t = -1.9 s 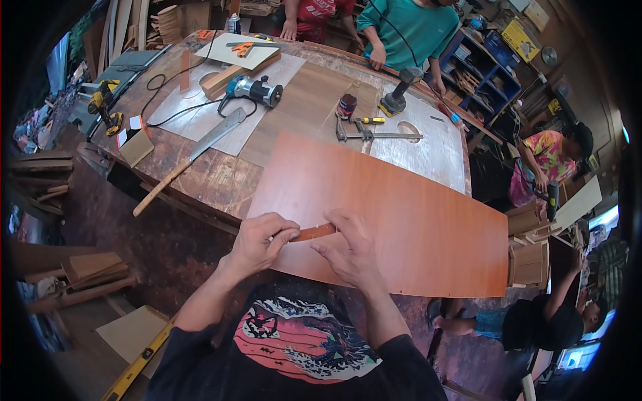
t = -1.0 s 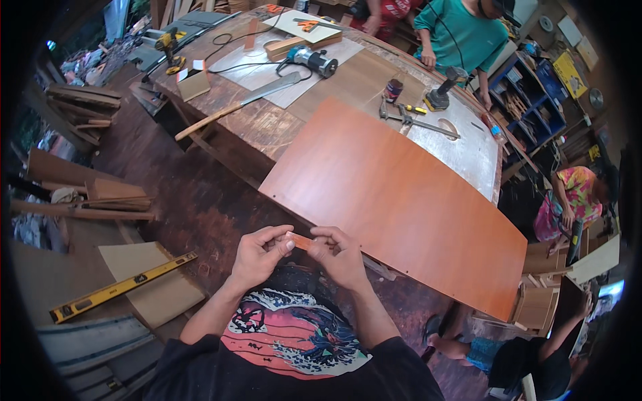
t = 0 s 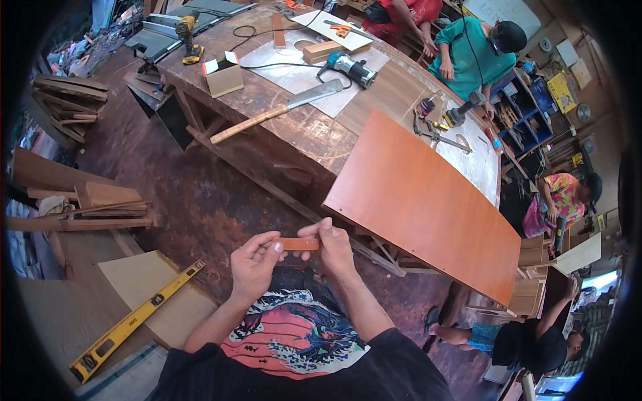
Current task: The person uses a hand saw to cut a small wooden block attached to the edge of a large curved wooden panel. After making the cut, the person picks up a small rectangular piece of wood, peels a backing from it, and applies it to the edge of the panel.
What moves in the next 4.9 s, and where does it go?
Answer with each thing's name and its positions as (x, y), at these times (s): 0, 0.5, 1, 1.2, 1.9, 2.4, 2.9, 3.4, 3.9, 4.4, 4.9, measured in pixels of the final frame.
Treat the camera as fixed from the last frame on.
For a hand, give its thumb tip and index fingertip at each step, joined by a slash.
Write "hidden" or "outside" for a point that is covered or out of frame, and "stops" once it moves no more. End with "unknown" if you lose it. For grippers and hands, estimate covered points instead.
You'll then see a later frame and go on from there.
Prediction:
small reddish-brown wood strip: (298, 244) (250, 236) (256, 242) (257, 241) (253, 241) (246, 253) (253, 221) (253, 230) (223, 210) (240, 213) (238, 203)
left hand: (280, 243)/(280, 231) (236, 247)/(233, 241) (245, 258)/(245, 235) (249, 253)/(253, 245) (245, 247)/(250, 242) (244, 230)/(248, 229) (248, 206)/(255, 209) (255, 209)/(260, 211) (217, 189)/(225, 191) (237, 193)/(244, 192) (231, 178)/(239, 176)
right hand: (311, 221)/(299, 236) (304, 193)/(292, 216) (262, 231)/(266, 241) (257, 239)/(265, 249) (258, 237)/(259, 228) (246, 240)/(253, 244) (251, 227)/(252, 238) (259, 236)/(259, 241) (260, 257)/(262, 249) (261, 244)/(264, 234) (270, 261)/(270, 259)

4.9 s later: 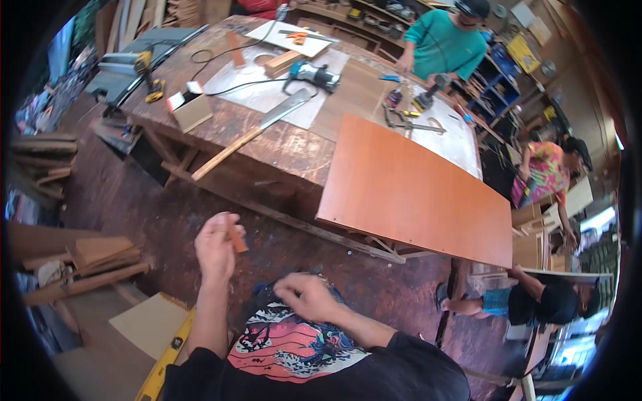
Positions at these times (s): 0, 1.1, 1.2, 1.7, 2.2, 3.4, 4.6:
small reddish-brown wood strip: (237, 239) (270, 277) (279, 268) (278, 270) (289, 261) (281, 266) (280, 266)
left hand: (224, 216)/(231, 211) (222, 227)/(227, 227) (234, 232)/(234, 223) (268, 242)/(275, 259) (273, 256)/(275, 251) (265, 272)/(267, 270) (266, 272)/(267, 269)
right hand: (281, 286)/(280, 284) (278, 285)/(282, 285) (282, 279)/(287, 282) (279, 275)/(286, 281) (295, 266)/(297, 265) (330, 223)/(325, 230) (338, 235)/(336, 228)

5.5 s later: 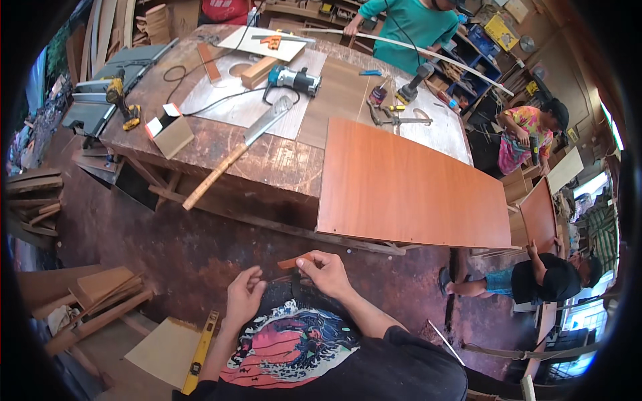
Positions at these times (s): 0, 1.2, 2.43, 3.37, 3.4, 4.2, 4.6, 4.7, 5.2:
small reddish-brown wood strip: (290, 264) (326, 237) (331, 239) (331, 242) stops
left hand: (265, 280)/(262, 271) (282, 243)/(286, 240) (323, 242)/(327, 232) (322, 245)/(327, 236) (322, 245)/(326, 236) (322, 245)/(325, 235) (328, 248)/(330, 243) stops
right hand: (299, 260)/(296, 264) (331, 238)/(335, 241) (331, 235)/(342, 239) (330, 238)/(335, 237) stops

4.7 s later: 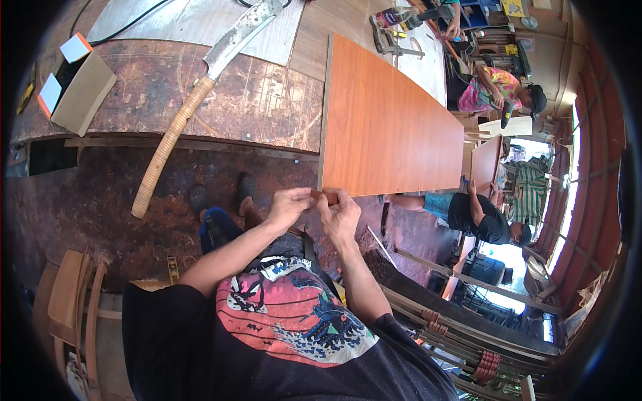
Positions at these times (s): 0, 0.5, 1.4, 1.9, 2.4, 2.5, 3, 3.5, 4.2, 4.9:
small reddish-brown wood strip: (322, 196) (323, 196) (324, 198) (321, 198) (298, 184) (293, 181) (273, 170) (268, 167) (278, 173) (305, 192)
left hand: (313, 197)/(312, 188) (312, 194)/(312, 187) (312, 194)/(311, 190) (310, 194)/(309, 185) (298, 184)/(295, 175) (293, 182)/(291, 175) (275, 176)/(273, 169) (274, 177)/(266, 169) (276, 180)/(274, 175) (300, 192)/(299, 187)
right hand: (323, 194)/(326, 192) (323, 194)/(329, 190) (325, 196)/(331, 192) (337, 216)/(340, 210) (331, 219)/(330, 220) (327, 221)/(326, 222) (331, 226)/(330, 226) (330, 224)/(328, 225) (324, 215)/(324, 215) (374, 172)/(375, 174)

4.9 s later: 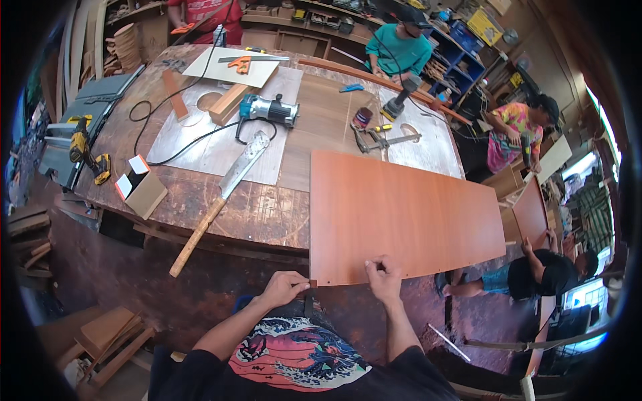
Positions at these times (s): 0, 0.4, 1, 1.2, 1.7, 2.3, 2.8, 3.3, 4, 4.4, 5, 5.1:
small reddish-brown wood strip: (312, 284) (317, 286) (316, 288) (322, 284) (326, 285) (315, 282) (312, 283) (312, 281) (313, 280) (320, 287) (324, 290) (324, 292)
left hand: (307, 284)/(307, 281) (310, 284)/(309, 272) (310, 286)/(309, 279) (314, 284)/(312, 282) (321, 282)/(320, 281) (310, 281)/(312, 275) (308, 282)/(308, 275) (308, 281)/(309, 273) (308, 281)/(310, 273) (313, 287)/(313, 278) (317, 291)/(316, 283) (317, 292)/(317, 284)
right hand: (369, 260)/(372, 262) (343, 223)/(345, 223) (331, 271)/(331, 266) (335, 280)/(334, 275) (328, 300)/(331, 290) (319, 292)/(322, 285) (316, 287)/(317, 278) (314, 285)/(314, 277) (315, 283)/(314, 275) (317, 291)/(317, 278) (319, 294)/(322, 282) (319, 295)/(323, 283)

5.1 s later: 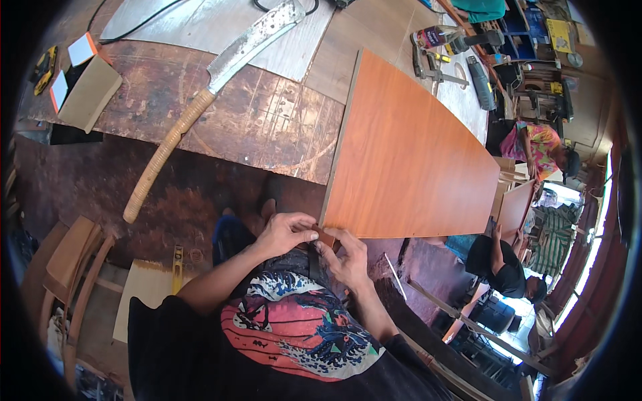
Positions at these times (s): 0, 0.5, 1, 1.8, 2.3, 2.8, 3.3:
small reddish-brown wood strip: (324, 237) (325, 244) (324, 243) (324, 242) (325, 239) (316, 236) (309, 223)
left hand: (315, 233)/(314, 220) (312, 235)/(313, 226) (312, 234)/(313, 223) (312, 230)/(312, 226) (312, 229)/(313, 225) (307, 228)/(307, 219) (304, 216)/(307, 209)
right hand: (321, 243)/(327, 229) (321, 245)/(325, 233) (319, 246)/(325, 235) (321, 244)/(325, 233) (320, 243)/(326, 232) (316, 242)/(321, 227) (312, 232)/(315, 218)

